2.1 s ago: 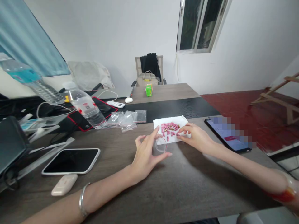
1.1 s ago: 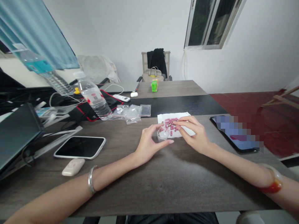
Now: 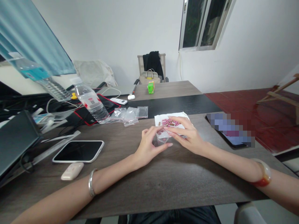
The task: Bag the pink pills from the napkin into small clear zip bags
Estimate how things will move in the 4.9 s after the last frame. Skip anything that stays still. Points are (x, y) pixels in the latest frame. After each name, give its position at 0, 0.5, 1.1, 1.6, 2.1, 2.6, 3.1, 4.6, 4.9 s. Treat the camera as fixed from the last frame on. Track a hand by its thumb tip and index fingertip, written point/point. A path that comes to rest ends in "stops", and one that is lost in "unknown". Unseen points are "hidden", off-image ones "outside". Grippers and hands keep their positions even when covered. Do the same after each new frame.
small clear zip bag: (163, 137) (157, 132) (162, 136) (161, 135) (161, 136) (162, 137) (162, 137) (161, 138) (162, 141)
left hand: (171, 145)/(166, 129) (164, 135)/(161, 124) (170, 145)/(165, 128) (170, 142)/(164, 127) (169, 143)/(163, 126) (170, 145)/(165, 126) (169, 144)/(165, 126) (170, 145)/(166, 128) (172, 147)/(168, 131)
right hand: (172, 133)/(165, 130) (170, 135)/(169, 136) (173, 131)/(169, 131) (172, 129)/(166, 127) (171, 134)/(168, 135) (172, 131)/(168, 130) (175, 126)/(173, 118) (177, 124)/(172, 124) (172, 135)/(168, 137)

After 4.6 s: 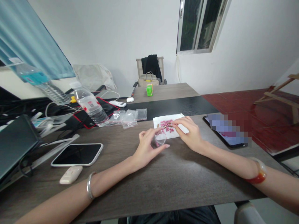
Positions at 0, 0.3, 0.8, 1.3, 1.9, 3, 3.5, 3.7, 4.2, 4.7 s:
right hand: (175, 126)/(170, 126) (170, 136)/(166, 139) (171, 130)/(167, 127) (173, 130)/(169, 131) (173, 129)/(169, 131) (174, 127)/(172, 127) (175, 128)/(174, 128) (174, 128)/(174, 128) (174, 127)/(174, 128) (173, 126)/(172, 126)

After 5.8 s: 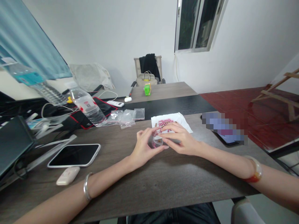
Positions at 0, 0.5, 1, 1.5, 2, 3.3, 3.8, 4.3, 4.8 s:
small clear zip bag: (156, 141) (155, 141) (156, 144) (159, 143) (162, 147) (165, 118) (171, 81) (167, 85) (169, 87)
left hand: (167, 147)/(161, 130) (165, 145)/(159, 128) (158, 133)/(151, 130) (156, 130)/(156, 134) (158, 133)/(158, 138) (163, 112)/(164, 118) (176, 69)/(175, 76) (167, 74)/(165, 80) (167, 79)/(165, 84)
right hand: (165, 140)/(158, 139) (164, 137)/(164, 141) (163, 136)/(163, 131) (166, 130)/(168, 134) (164, 133)/(164, 136) (161, 112)/(166, 117) (170, 71)/(173, 79) (168, 76)/(168, 82) (169, 80)/(170, 84)

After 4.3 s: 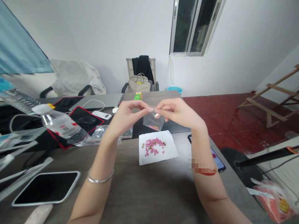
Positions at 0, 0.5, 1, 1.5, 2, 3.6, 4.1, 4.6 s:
small clear zip bag: (154, 120) (156, 124) hidden hidden (115, 159) (176, 129) (177, 129) (170, 139)
left hand: (154, 110)/(152, 111) (155, 112)/(153, 115) (149, 116)/(146, 114) (149, 120)/(150, 121) (152, 120)/(153, 120) unknown
right hand: (155, 112)/(155, 115) (156, 113)/(158, 115) (153, 116)/(155, 119) (150, 123)/(150, 122) (153, 121)/(154, 122) (180, 122)/(180, 123) (181, 119)/(181, 119) (173, 116)/(171, 116)

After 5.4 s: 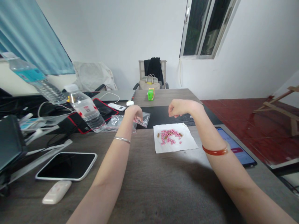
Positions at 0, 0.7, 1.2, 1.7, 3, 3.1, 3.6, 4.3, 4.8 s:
small clear zip bag: (143, 119) (163, 110) (166, 100) (166, 105) (172, 97) (171, 98) (169, 102) (162, 102) (164, 103)
left hand: (145, 124)/(141, 121) (165, 101)/(164, 96) (169, 95)/(165, 88) (170, 99)/(168, 101) (168, 95)/(168, 101) (167, 96)/(166, 102) (165, 101)/(163, 104) (166, 93)/(164, 98) (173, 111)/(172, 88)
right hand: (172, 116)/(172, 118) (168, 107)/(169, 113) (171, 103)/(169, 106) (168, 105)/(172, 109) (173, 96)/(173, 101) (171, 97)/(170, 101) (167, 97)/(170, 97) (170, 101)/(165, 101) (171, 110)/(167, 108)

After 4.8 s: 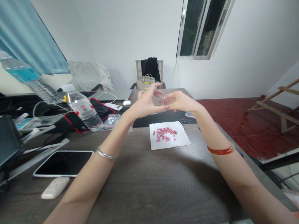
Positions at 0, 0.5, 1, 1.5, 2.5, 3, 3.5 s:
small clear zip bag: (158, 102) (157, 130) (161, 150) (157, 145) (158, 147) (157, 147) (156, 141)
left hand: (166, 109)/(165, 88) (162, 136)/(158, 124) (168, 159)/(162, 139) (166, 152)/(160, 135) (164, 154)/(160, 136) (164, 154)/(161, 137) (161, 147)/(158, 131)
right hand: (165, 109)/(161, 107) (166, 126)/(163, 126) (176, 140)/(173, 140) (162, 141)/(160, 141) (163, 147)/(161, 147) (164, 146)/(159, 142) (169, 140)/(168, 138)

